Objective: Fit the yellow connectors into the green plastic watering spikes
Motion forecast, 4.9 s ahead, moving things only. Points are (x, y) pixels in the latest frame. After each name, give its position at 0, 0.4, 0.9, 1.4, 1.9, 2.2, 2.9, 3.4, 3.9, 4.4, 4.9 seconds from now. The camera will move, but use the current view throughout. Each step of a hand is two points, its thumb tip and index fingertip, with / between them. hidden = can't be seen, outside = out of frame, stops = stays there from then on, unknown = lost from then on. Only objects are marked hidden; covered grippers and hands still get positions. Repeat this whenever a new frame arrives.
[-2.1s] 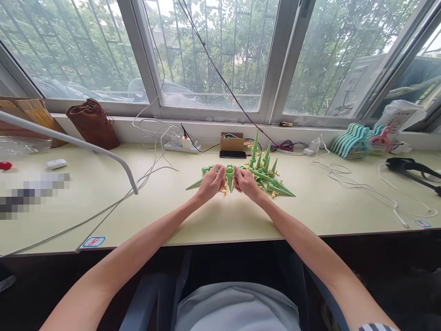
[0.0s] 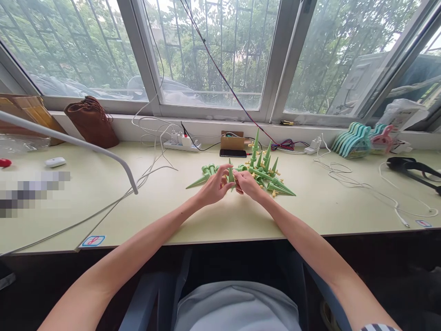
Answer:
left hand: (234, 183)/(233, 168) (233, 175)/(230, 176) (232, 175)/(226, 181) (233, 175)/(228, 181) (232, 176)/(229, 182) (233, 177)/(227, 182) (233, 174)/(229, 180) (235, 181)/(231, 181) stops
right hand: (231, 169)/(240, 182) (229, 168)/(238, 183) (227, 173)/(235, 186) (228, 174)/(235, 187) (228, 176)/(235, 186) (227, 177)/(232, 188) (224, 180)/(230, 188) (224, 185)/(227, 189) (227, 185)/(233, 190) stops

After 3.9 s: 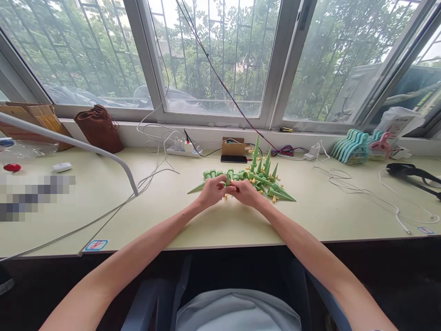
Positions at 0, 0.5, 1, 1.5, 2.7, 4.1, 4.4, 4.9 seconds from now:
green plastic watering spike: (227, 180) (227, 182) (226, 182) (225, 183) (223, 181) (225, 183) (224, 194) (224, 195)
left hand: (236, 188)/(229, 188) (236, 187)/(229, 188) (235, 184)/(230, 187) (225, 171)/(230, 183) (230, 184)/(231, 186) (233, 178)/(229, 182) (237, 187)/(228, 188) (235, 187)/(227, 188)
right hand: (228, 190)/(234, 195) (227, 190)/(235, 195) (227, 189)/(233, 195) (220, 193)/(234, 197) (222, 191)/(225, 199) (227, 182)/(234, 192) (237, 171)/(238, 186) (229, 178)/(239, 189)

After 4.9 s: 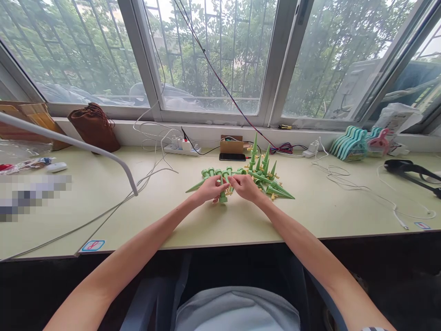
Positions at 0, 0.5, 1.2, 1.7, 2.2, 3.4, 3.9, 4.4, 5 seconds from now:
green plastic watering spike: (223, 194) (223, 185) (225, 187) (225, 187) (225, 188) (223, 177) (224, 177) (227, 180) (230, 183)
left hand: (234, 185)/(225, 187) (226, 174)/(220, 180) (230, 179)/(222, 183) (228, 181)/(222, 184) (228, 181)/(221, 184) (218, 163)/(219, 173) (224, 170)/(224, 178) (224, 174)/(224, 181) (231, 182)/(230, 174)
right hand: (228, 176)/(237, 188) (219, 194)/(225, 186) (224, 194)/(228, 189) (225, 195)/(230, 190) (225, 195)/(231, 191) (228, 178)/(235, 185) (230, 177)/(234, 184) stops

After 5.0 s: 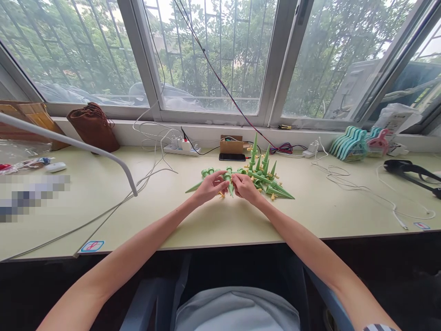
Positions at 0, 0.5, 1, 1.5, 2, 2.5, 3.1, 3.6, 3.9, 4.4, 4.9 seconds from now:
green plastic watering spike: (230, 183) (231, 186) (232, 177) (224, 181) (225, 181) (226, 180) (225, 178) (224, 179) (225, 180) (225, 180) (222, 178)
left hand: (231, 182)/(230, 174) (231, 186)/(234, 175) (227, 171)/(224, 185) (227, 173)/(224, 187) (228, 176)/(225, 186) (231, 182)/(224, 188) (230, 179)/(223, 186) (228, 179)/(224, 191) (229, 182)/(224, 193) (229, 180)/(225, 191) (229, 175)/(221, 182)
right hand: (229, 174)/(237, 184) (231, 178)/(241, 183) (236, 167)/(239, 179) (228, 177)/(232, 185) (228, 177)/(235, 187) (228, 179)/(236, 189) (225, 181)/(236, 188) (224, 188)/(234, 193) (225, 191)/(232, 197) (224, 190)/(232, 196) (222, 185)/(235, 192)

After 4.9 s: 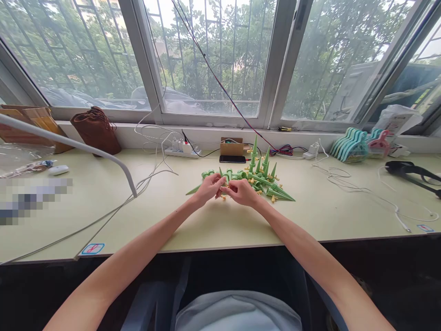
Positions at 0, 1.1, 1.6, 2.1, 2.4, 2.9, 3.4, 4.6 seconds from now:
green plastic watering spike: (223, 180) (221, 200) stops
left hand: (229, 177)/(221, 184) (225, 193)/(227, 187) (225, 189)/(227, 187) (222, 185)/(226, 186) (222, 185)/(226, 185) (222, 186)/(226, 186) (223, 186)/(226, 186) (226, 183)/(223, 192)
right hand: (222, 188)/(235, 194) (229, 186)/(236, 193) (228, 189)/(230, 194) (229, 196)/(222, 198) (229, 197)/(223, 200) (229, 199)/(225, 200) (229, 194)/(230, 196) (228, 186)/(229, 187)

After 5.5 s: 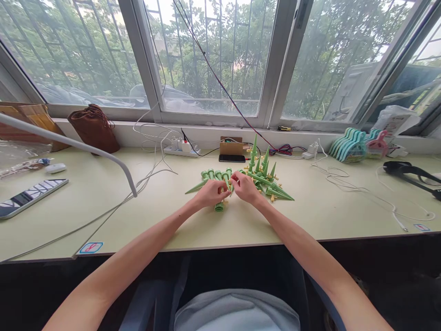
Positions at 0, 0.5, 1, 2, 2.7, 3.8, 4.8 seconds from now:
green plastic watering spike: (220, 202) (220, 202) (220, 204) (219, 193) stops
left hand: (230, 192)/(225, 195) (229, 194)/(225, 198) (228, 195)/(224, 199) (223, 179)/(218, 187) stops
right hand: (232, 180)/(232, 183) (231, 181)/(231, 183) (231, 182)/(232, 184) (228, 187)/(229, 190) (229, 189)/(226, 194) stops

